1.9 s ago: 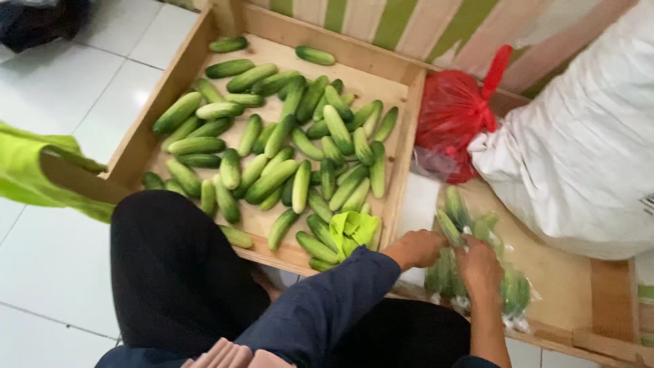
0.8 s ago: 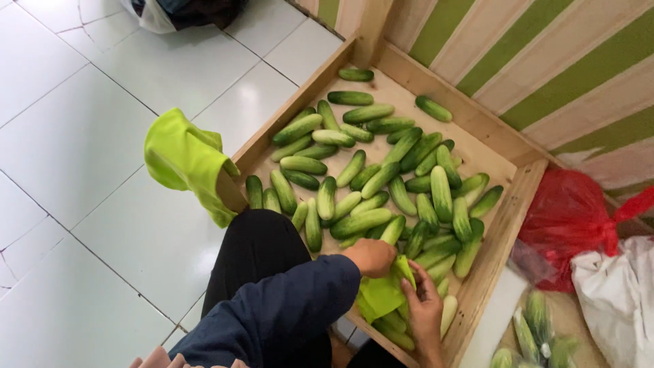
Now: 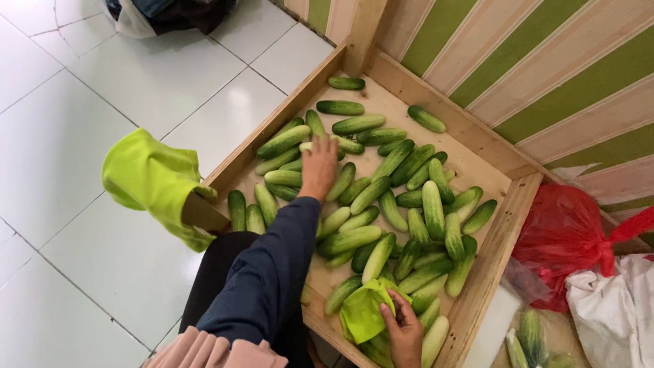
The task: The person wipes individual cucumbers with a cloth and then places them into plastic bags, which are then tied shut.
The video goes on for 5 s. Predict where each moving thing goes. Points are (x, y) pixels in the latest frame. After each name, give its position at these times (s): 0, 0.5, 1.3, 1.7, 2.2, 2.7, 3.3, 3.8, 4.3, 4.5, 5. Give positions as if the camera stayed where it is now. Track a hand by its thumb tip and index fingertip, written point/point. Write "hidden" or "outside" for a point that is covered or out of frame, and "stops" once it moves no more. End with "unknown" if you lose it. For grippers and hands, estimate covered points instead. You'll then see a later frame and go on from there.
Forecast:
small lime-green wiping cloth: (368, 310) (368, 307) (423, 293) (455, 306) (439, 322) (434, 297) (408, 314) (382, 300) (392, 305) (403, 332) (391, 312)
pale cucumber with a dark end: (319, 149) (366, 166) (401, 329) (406, 313) (409, 324) (397, 314) (395, 325) (386, 278) (385, 294) (397, 314) (378, 284)
left hand: (331, 160)/(334, 138) (369, 179)/(364, 181) (421, 300)/(428, 310) (409, 296)/(411, 306) (421, 311)/(428, 304) (411, 294)/(413, 301) (410, 303)/(411, 295) (391, 262)/(391, 267) (392, 272)/(394, 288) (407, 287)/(406, 301) (389, 278)/(370, 270)
right hand: (382, 307)/(388, 291) (374, 310)/(387, 322) (426, 305)/(442, 294) (449, 322)/(458, 315) (467, 311)/(463, 313) (426, 304)/(419, 302) (427, 297)/(427, 289) (380, 329)/(379, 320) (381, 322)/(389, 323) (419, 306)/(428, 308) (404, 309)/(397, 310)

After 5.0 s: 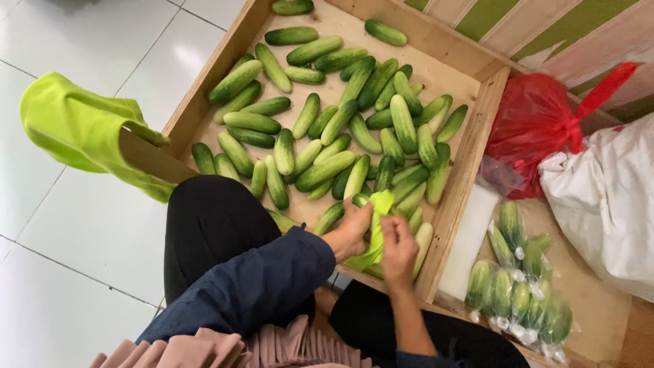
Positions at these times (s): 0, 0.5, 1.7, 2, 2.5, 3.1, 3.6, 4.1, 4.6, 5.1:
small lime-green wiping cloth: (376, 227) (376, 202) (398, 236) (400, 235) (398, 224) (375, 231) (394, 234) (394, 255) (428, 249) (389, 258)
pale cucumber with a dark end: (362, 206) hidden hidden (392, 231) hidden hidden (383, 221) (401, 224) (407, 234) (385, 232)
left hand: (372, 199)/(354, 198) (366, 200)/(382, 215) (384, 205)/(381, 216) (403, 236)/(395, 234) (388, 209)/(397, 208) (377, 209)/(385, 202) (388, 222)/(394, 218) (400, 229)/(416, 213) (406, 235)/(407, 216) (396, 245)/(397, 230)
right hand: (386, 220)/(380, 222) (371, 220)/(373, 204) (406, 217)/(411, 212) (425, 217)/(422, 211) (423, 241)/(423, 220) (379, 233)/(393, 209) (419, 226)/(425, 214) (394, 218)/(424, 210) (410, 218)/(416, 210) (414, 220)/(402, 227)

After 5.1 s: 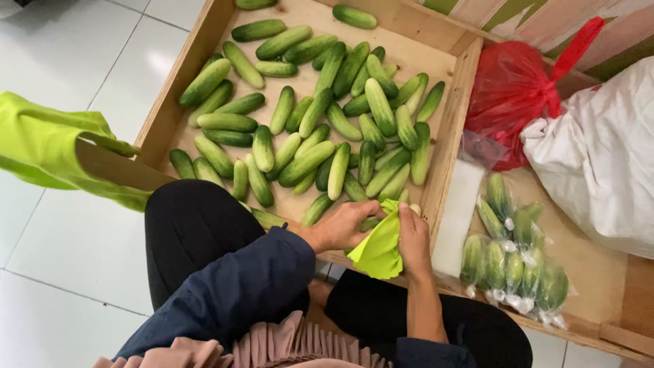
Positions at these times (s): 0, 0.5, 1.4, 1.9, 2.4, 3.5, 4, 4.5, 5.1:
small lime-green wiping cloth: (380, 247) (358, 237) (389, 232) (366, 203) (441, 212) (360, 205) (368, 206) (404, 225) (387, 210)
pale cucumber with a dark end: (372, 222) (346, 213) (369, 259) (357, 240) (358, 209) (354, 226) (358, 231) (376, 238) (368, 240)
left hand: (384, 233)/(384, 218) (348, 182)/(354, 191) (385, 218)/(391, 239) (364, 202)/(370, 217) (361, 190)/(371, 198) (358, 200)/(367, 204) (374, 205)/(379, 208) (387, 222)/(378, 206) (373, 209)/(385, 207)
right hand: (401, 207)/(391, 215) (354, 215)/(365, 205) (409, 202)/(403, 204) (362, 210)/(366, 191) (488, 213)/(481, 205) (356, 211)/(371, 187) (371, 208)/(388, 185) (427, 200)/(425, 193) (392, 201)/(403, 189)

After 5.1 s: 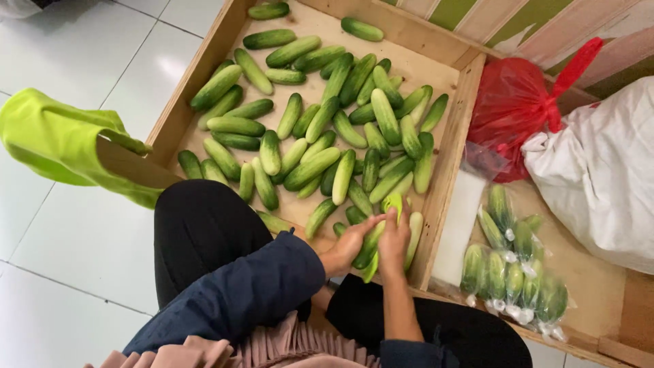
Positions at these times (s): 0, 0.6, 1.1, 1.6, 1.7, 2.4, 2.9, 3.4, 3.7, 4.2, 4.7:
small lime-green wiping cloth: (389, 215) (367, 208) (410, 246) (393, 261) (398, 263) (411, 262) (410, 256) (387, 217) (400, 247) (367, 214) (397, 232)
pale cucumber with a dark end: (370, 244) (356, 240) (388, 229) (386, 247) (387, 247) (394, 248) (393, 248) (375, 233) (390, 231) (383, 224) (377, 219)
left hand: (376, 214)/(387, 212) (362, 213)/(365, 222) (390, 239)/(383, 225) (394, 266)/(391, 238) (397, 266)/(396, 239) (404, 269)/(405, 240) (402, 268)/(402, 238) (379, 241)/(374, 224) (399, 245)/(394, 219) (356, 188)/(365, 208) (358, 195)/(372, 202)
right hand: (394, 206)/(405, 195) (362, 217)/(365, 200) (442, 219)/(429, 210) (413, 223)/(403, 219) (421, 222)/(409, 218) (451, 229)/(412, 222) (428, 218)/(412, 219) (383, 215)/(389, 212) (420, 211)/(410, 217) (354, 222)/(361, 206) (404, 215)/(405, 223)

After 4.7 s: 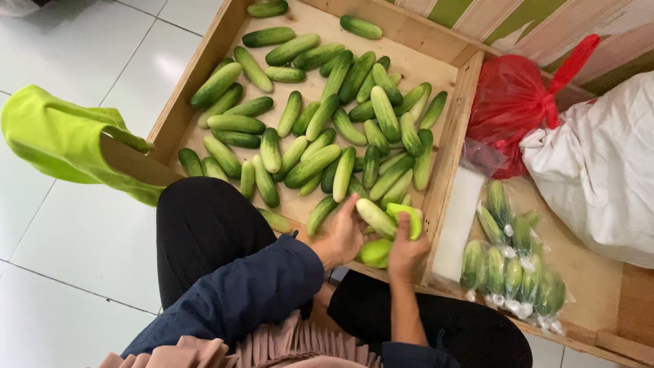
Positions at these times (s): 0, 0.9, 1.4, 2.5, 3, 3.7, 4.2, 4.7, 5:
small lime-green wiping cloth: (396, 230) (386, 208) (387, 211) (392, 245) stops
pale cucumber with a dark end: (376, 218) (369, 231) (370, 235) (405, 243) (507, 263) (503, 265) (506, 268) (539, 281) (488, 283)
clear plastic bag: hidden hidden hidden hidden hidden hidden (445, 244) (473, 235) (465, 216)
left hand: (357, 195)/(371, 201) (382, 204)/(391, 207) (381, 202)/(391, 214) (411, 233)/(410, 228) (456, 238)/(455, 235) (442, 245)/(440, 249) (439, 240)/(434, 244) (460, 239)/(467, 240) (446, 204)/(464, 213)
right hand: (403, 214)/(405, 222) (380, 212)/(398, 190) (378, 216)/(399, 192) (419, 238)/(413, 223) (521, 271)/(527, 262) (517, 271)/(521, 264) (517, 274)/(523, 266) (561, 289)/(553, 276) (503, 269)/(502, 235)

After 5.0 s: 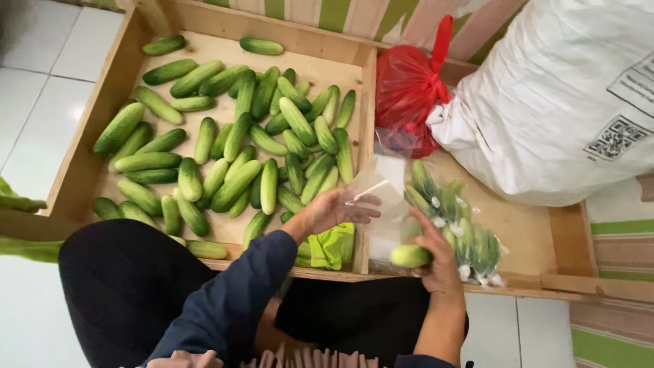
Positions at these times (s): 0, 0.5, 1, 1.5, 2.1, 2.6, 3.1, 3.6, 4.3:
pale cucumber with a dark end: (411, 256) (330, 250) (319, 237) (306, 238) (324, 224) (332, 212) (322, 216) (310, 211) (312, 213)
clear plastic bag: (376, 199) (301, 178) (296, 188) (289, 187) (288, 189) (288, 190) (299, 196) (286, 194) (283, 202)
left hand: (356, 192)/(375, 197) (284, 156)/(311, 158) (289, 179)/(294, 181) (287, 179)/(292, 186) (293, 180)/(293, 188) (295, 187)/(298, 190) (309, 201)/(314, 204) (323, 214)/(316, 220) (318, 212)/(327, 217)
right hand: (418, 240)/(415, 208) (332, 228)/(330, 229) (322, 220)/(317, 218) (314, 220)/(310, 223) (342, 209)/(334, 214) (355, 213)/(350, 211) (336, 217)/(336, 212) (328, 226)/(333, 202) (317, 228)/(320, 208)

